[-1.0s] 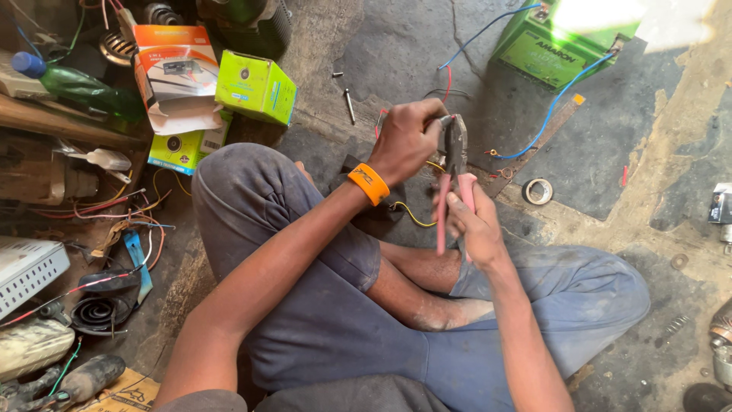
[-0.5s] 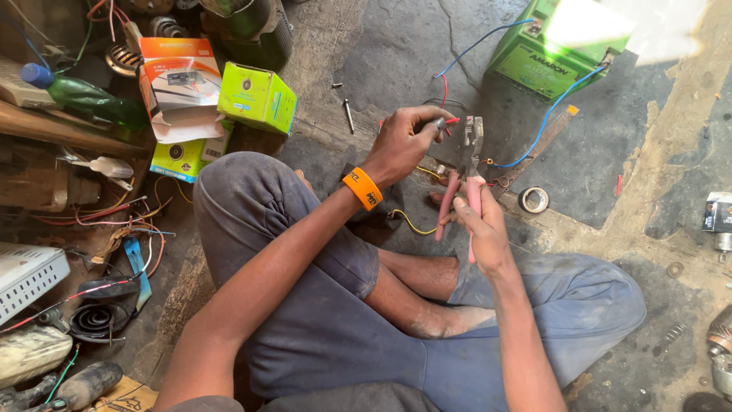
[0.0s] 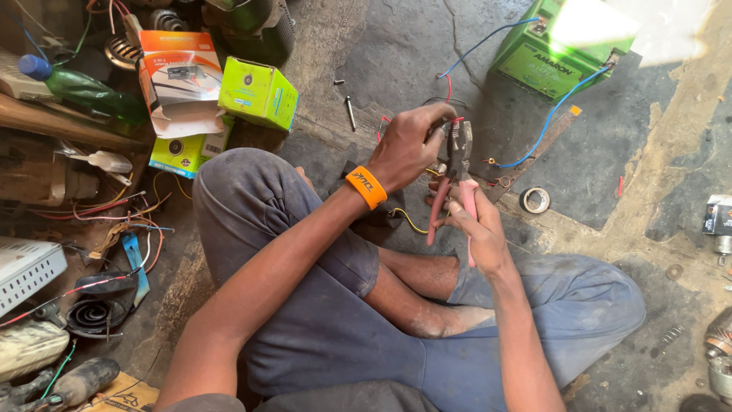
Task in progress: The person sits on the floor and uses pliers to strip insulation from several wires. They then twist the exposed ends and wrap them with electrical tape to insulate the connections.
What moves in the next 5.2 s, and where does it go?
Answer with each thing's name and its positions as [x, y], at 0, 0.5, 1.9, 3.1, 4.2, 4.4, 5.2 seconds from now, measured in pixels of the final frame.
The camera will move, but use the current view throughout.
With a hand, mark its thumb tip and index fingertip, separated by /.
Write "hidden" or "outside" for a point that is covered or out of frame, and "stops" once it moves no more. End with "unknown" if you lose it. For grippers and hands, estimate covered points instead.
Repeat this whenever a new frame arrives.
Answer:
pliers with pink handles: [457, 180] [456, 181] [466, 176] stops
black cable with red and yellow wires: [439, 130] [438, 134] [448, 145] [449, 152] stops
left hand: [441, 128]/[452, 114] [440, 133]/[439, 122] [449, 141]/[452, 145] [452, 150]/[456, 158] [460, 153]/[456, 148] [455, 152]/[450, 161] [455, 158]/[457, 146]
right hand: [455, 203]/[445, 184] [455, 206]/[446, 183] [453, 198]/[467, 161] [452, 194]/[462, 162] [455, 195]/[454, 181] [453, 197]/[460, 169] [458, 197]/[455, 179]

